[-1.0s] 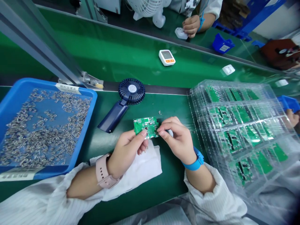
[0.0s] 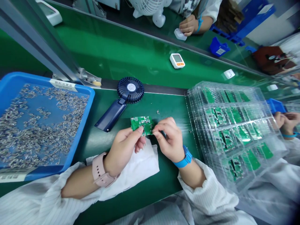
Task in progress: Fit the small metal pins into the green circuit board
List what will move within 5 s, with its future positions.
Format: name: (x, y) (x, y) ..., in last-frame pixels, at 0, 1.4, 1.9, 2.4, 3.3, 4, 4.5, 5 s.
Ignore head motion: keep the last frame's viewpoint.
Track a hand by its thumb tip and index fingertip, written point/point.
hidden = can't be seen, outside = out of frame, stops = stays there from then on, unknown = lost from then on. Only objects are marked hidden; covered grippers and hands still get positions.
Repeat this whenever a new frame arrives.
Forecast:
green circuit board: (142, 126) (145, 126) (147, 127) (147, 127) (180, 141) (215, 96) (210, 95) (214, 95)
left hand: (145, 127)/(144, 141) (146, 129)/(145, 142) (149, 131)/(148, 144) (149, 132)/(148, 144) (151, 133)/(154, 144) (152, 136)/(155, 145) stops
right hand: (154, 131)/(153, 134) (170, 133)/(168, 135) (166, 133)/(161, 135) (165, 133)/(161, 137) (199, 149)/(193, 155) (233, 95)/(231, 95) (214, 97)/(212, 93) (222, 90)/(220, 92)

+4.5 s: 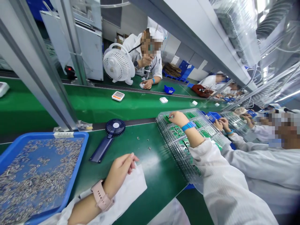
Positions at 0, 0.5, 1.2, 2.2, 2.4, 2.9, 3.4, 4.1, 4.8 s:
left hand: (135, 153)/(139, 162) (134, 152)/(138, 161) (125, 152)/(130, 163) (133, 158)/(131, 172) (129, 151)/(128, 166) (132, 150)/(128, 163) stops
right hand: (170, 120)/(170, 117) (172, 115)/(172, 116) (139, 145)/(140, 148) (146, 147)/(144, 146) (151, 135)/(149, 134) (150, 138)/(143, 137) (149, 139)/(145, 139) (160, 130)/(155, 127) (163, 152)/(160, 144)

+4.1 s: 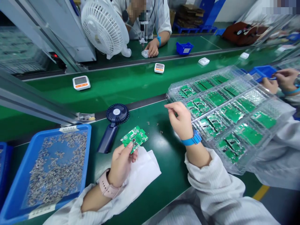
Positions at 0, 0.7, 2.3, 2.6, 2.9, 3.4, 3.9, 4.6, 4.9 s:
pinch of small metal pins: hidden hidden (64, 152) (58, 138) (148, 114) (155, 114) stops
right hand: (171, 110)/(164, 108) (178, 135)/(174, 126) (59, 155)/(58, 158) (41, 144)/(44, 145) (145, 114)/(148, 113) (160, 112)/(156, 111) (162, 112)/(158, 112) (149, 135)/(149, 138) (148, 137)/(148, 139)

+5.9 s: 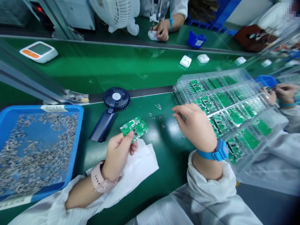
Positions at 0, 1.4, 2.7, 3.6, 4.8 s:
left hand: (133, 132)/(133, 143) (132, 130)/(133, 142) (131, 129)/(132, 140) (135, 132)/(134, 141) (138, 135)/(145, 146)
right hand: (177, 114)/(172, 110) (149, 125)/(145, 128) (146, 127)/(143, 131) (147, 133)/(145, 132) (186, 87)/(191, 86)

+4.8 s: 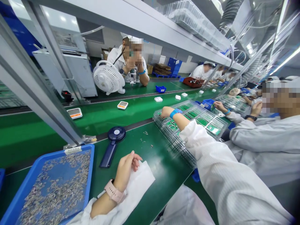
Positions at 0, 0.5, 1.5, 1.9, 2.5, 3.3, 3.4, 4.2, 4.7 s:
green circuit board: (206, 139) (206, 139) (213, 133) (133, 144) (142, 155) (142, 165) (142, 162) (146, 137) (143, 140)
white cloth: (135, 188) (135, 188) (135, 188) (135, 188) (135, 188) (136, 180) (134, 178) (128, 176) (128, 177)
left hand: (135, 151)/(141, 160) (136, 152)/(141, 159) (136, 151)/(141, 159) (125, 150)/(135, 161) (142, 158)/(140, 174) (123, 155)/(132, 156) (126, 156)/(134, 156) (157, 181)/(157, 157) (143, 159)/(144, 150)
right hand: (159, 117)/(162, 116) (206, 132)/(203, 130) (211, 129)/(211, 130) (136, 151)/(137, 153) (143, 146)/(139, 145) (148, 154)/(146, 157) (147, 154)/(145, 156) (152, 134)/(152, 134) (148, 135)/(149, 136)

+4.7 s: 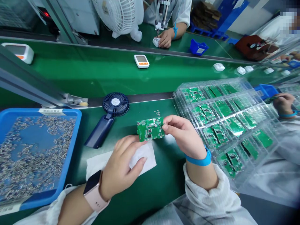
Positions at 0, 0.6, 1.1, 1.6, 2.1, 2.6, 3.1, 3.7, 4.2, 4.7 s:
green circuit board: (150, 129) (140, 141) (131, 132) (132, 133) (134, 136) (134, 136) (132, 136) stops
left hand: (144, 155)/(149, 142) (137, 152)/(142, 163) (130, 137)/(134, 147) (130, 139)/(135, 149) (135, 141)/(138, 152) (135, 141)/(139, 151) (133, 140)/(137, 151) (134, 140)/(138, 151) (132, 139)/(136, 149) (131, 139)/(136, 150)
right hand: (162, 126)/(162, 126) (168, 118)/(165, 115) (155, 125)/(153, 127) (155, 129)/(151, 130) (149, 142)/(145, 143) (146, 142)/(141, 148) (145, 141)/(140, 146) (145, 144)/(143, 142) (142, 141)/(139, 144) (168, 128)/(166, 127)

